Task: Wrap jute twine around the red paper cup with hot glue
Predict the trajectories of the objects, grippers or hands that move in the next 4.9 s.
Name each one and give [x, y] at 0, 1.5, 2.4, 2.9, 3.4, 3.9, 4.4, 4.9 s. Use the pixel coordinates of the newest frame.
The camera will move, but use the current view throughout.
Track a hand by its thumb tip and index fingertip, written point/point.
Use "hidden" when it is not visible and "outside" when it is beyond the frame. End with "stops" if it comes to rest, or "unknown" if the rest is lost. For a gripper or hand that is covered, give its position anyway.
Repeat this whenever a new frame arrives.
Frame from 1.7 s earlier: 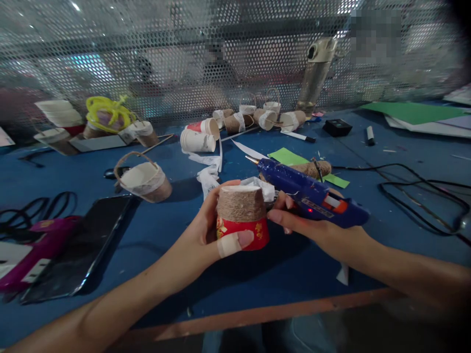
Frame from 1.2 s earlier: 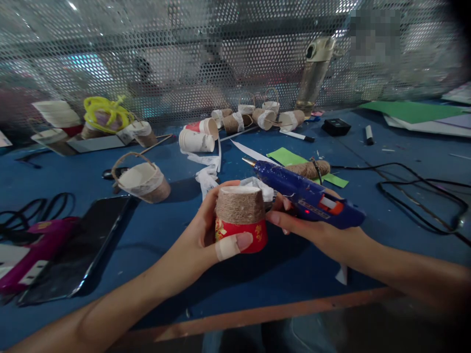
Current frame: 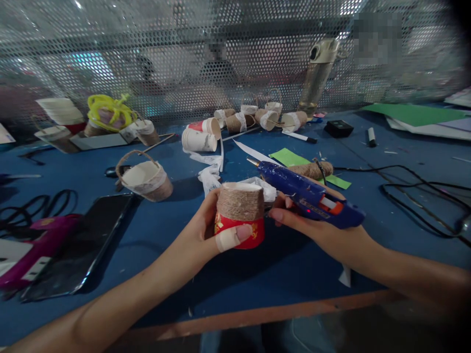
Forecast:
red paper cup wrapped in jute twine: [240, 216] [258, 222] [257, 226] [257, 227] [258, 221] [260, 218] [259, 219] [257, 224]
blue hot glue gun: [309, 195] [317, 188] [315, 192] [310, 196] [305, 194] [296, 203] [294, 198] [295, 197]
left hand: [251, 226]/[245, 192] [226, 198]/[229, 194] [226, 201]/[230, 196] [229, 206]/[226, 209] [253, 244]/[256, 225] [258, 247]/[256, 249] [251, 238]/[255, 243] [249, 238]/[255, 243]
right hand: [268, 218]/[286, 207] [273, 225]/[283, 202] [272, 231]/[276, 195] [270, 238]/[276, 193] [267, 230]/[274, 193] [259, 235]/[275, 203] [262, 235]/[268, 199] [261, 237]/[266, 198]

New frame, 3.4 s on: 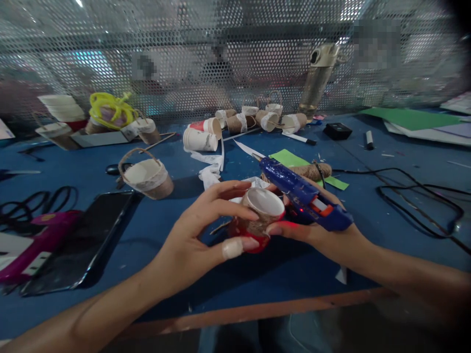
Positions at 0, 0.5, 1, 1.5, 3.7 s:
red paper cup wrapped in jute twine: [258, 219] [259, 216] [258, 217] [257, 222] [219, 204]
blue hot glue gun: [303, 193] [295, 202] [293, 197] [294, 196] [328, 202]
left hand: [252, 241]/[256, 222] [257, 244]/[256, 246] [250, 235]/[254, 240] [249, 235]/[254, 240] [213, 187]/[230, 182]
right hand: [266, 228]/[273, 192] [258, 233]/[274, 202] [261, 233]/[268, 198] [261, 235]/[266, 197] [285, 214]/[289, 208]

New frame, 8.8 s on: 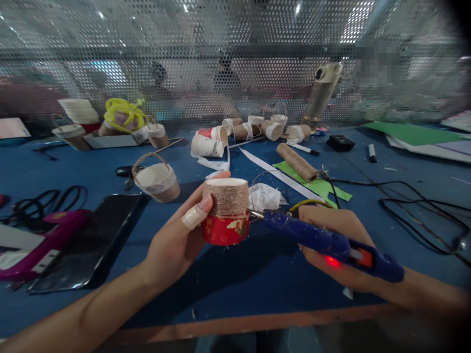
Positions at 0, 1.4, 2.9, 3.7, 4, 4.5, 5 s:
red paper cup wrapped in jute twine: [226, 211] [231, 210] [247, 216] [254, 222] [256, 223] [257, 228] [251, 225]
blue hot glue gun: [329, 243] [333, 215] [320, 193] [317, 194] [316, 195] [315, 198] [311, 204]
left hand: [212, 192]/[229, 174] [217, 191]/[228, 176] [239, 210]/[246, 190] [237, 215]/[245, 207] [239, 218]/[247, 208] [239, 222]/[249, 209] [250, 222]/[244, 208]
right hand: [299, 244]/[319, 249] [294, 221]/[313, 233] [284, 218]/[302, 222] [282, 217]/[297, 221] [282, 219]/[299, 219] [281, 221]/[297, 221] [275, 223]/[293, 224]

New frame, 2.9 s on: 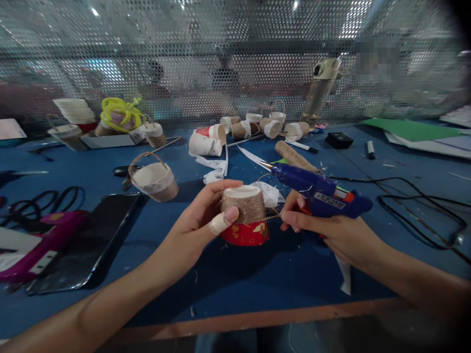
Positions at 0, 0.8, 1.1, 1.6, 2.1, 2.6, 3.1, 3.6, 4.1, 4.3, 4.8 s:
red paper cup wrapped in jute twine: [244, 215] [252, 220] [254, 222] [255, 226] [249, 224] [251, 227] [246, 222] [231, 213] [222, 209] stops
blue hot glue gun: [318, 190] [315, 192] [313, 193] [313, 196] [308, 201] [310, 205] [309, 207] [314, 212] [331, 243] [332, 245] [330, 252]
left hand: [237, 208]/[243, 188] [234, 214]/[243, 205] [236, 217]/[245, 206] [237, 220]/[247, 207] [247, 221]/[242, 206] [245, 231]/[247, 212] [251, 217]/[243, 190] [225, 198]/[237, 184] [204, 189]/[228, 178] [205, 193]/[227, 178] [214, 199]/[224, 175]
right hand: [282, 216]/[300, 220] [279, 215]/[295, 219] [280, 217]/[297, 217] [279, 219]/[295, 218] [273, 221]/[291, 222] [278, 230]/[296, 220] [277, 231]/[289, 225] [278, 233]/[284, 224] [294, 241]/[310, 249] [294, 241]/[313, 248] [300, 243]/[321, 252]

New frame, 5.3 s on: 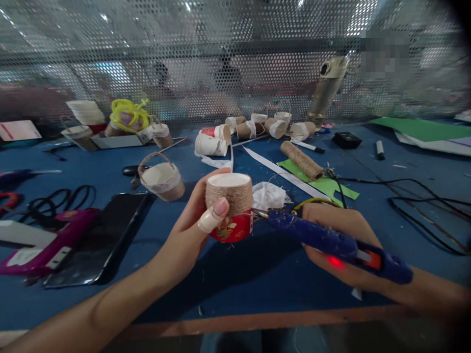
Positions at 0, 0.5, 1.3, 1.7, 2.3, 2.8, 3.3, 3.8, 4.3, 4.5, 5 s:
red paper cup wrapped in jute twine: [229, 207] [229, 208] [230, 207] [232, 207] [232, 208] [234, 208] [229, 207] [241, 213] [248, 218] [250, 219] [256, 222]
blue hot glue gun: [333, 243] [332, 241] [335, 244] [335, 247] [332, 249] [333, 252] [324, 237] [322, 210] [332, 193] [327, 193] [320, 195]
left hand: [224, 197]/[228, 174] [222, 196]/[228, 174] [224, 195]/[230, 174] [228, 197]/[231, 176] [228, 197]/[230, 177] [232, 201]/[233, 178] [220, 191]/[231, 176] [237, 201]/[239, 181] [244, 206]/[247, 186] [243, 207]/[249, 187] [245, 213]/[252, 188]
right hand: [302, 241]/[319, 248] [305, 240]/[327, 248] [312, 241]/[332, 254] [304, 244]/[325, 251] [302, 246]/[323, 251] [304, 253]/[327, 257] [294, 235]/[312, 241] [285, 235]/[291, 218] [286, 219]/[298, 222] [285, 218]/[300, 224] [284, 222]/[300, 219]

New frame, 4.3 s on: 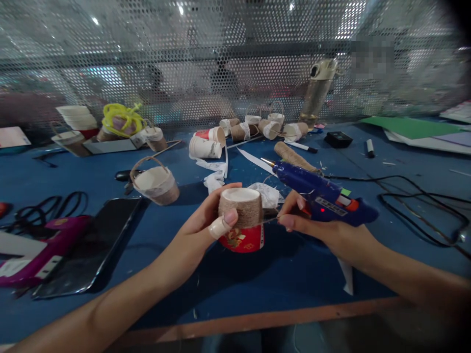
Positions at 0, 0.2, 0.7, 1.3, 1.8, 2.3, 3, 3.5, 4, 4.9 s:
red paper cup wrapped in jute twine: [241, 220] [243, 221] [248, 223] [252, 230] [254, 239] [256, 248] [257, 247] [255, 247] [262, 263] [262, 263]
blue hot glue gun: [322, 192] [317, 192] [310, 195] [310, 194] [324, 171] [220, 165] [233, 156] [238, 150] [281, 170] [282, 158]
translucent glue stick: hidden hidden hidden hidden hidden hidden [241, 172] [238, 171] [233, 168] [192, 188]
left hand: [236, 207]/[240, 188] [235, 209]/[242, 189] [237, 215]/[245, 190] [242, 225]/[252, 196] [258, 257]/[255, 205] [266, 282]/[268, 220] [267, 280]/[267, 219] [265, 278]/[265, 217] [243, 219]/[257, 202] [198, 184]/[227, 184]
right hand: [278, 219]/[290, 221] [277, 218]/[292, 224] [277, 222]/[293, 219] [277, 221]/[292, 218] [287, 191]/[304, 192] [234, 167]/[225, 165] [239, 165]/[233, 160] [244, 164]/[244, 152] [268, 192]/[268, 182] [275, 188]/[281, 171]

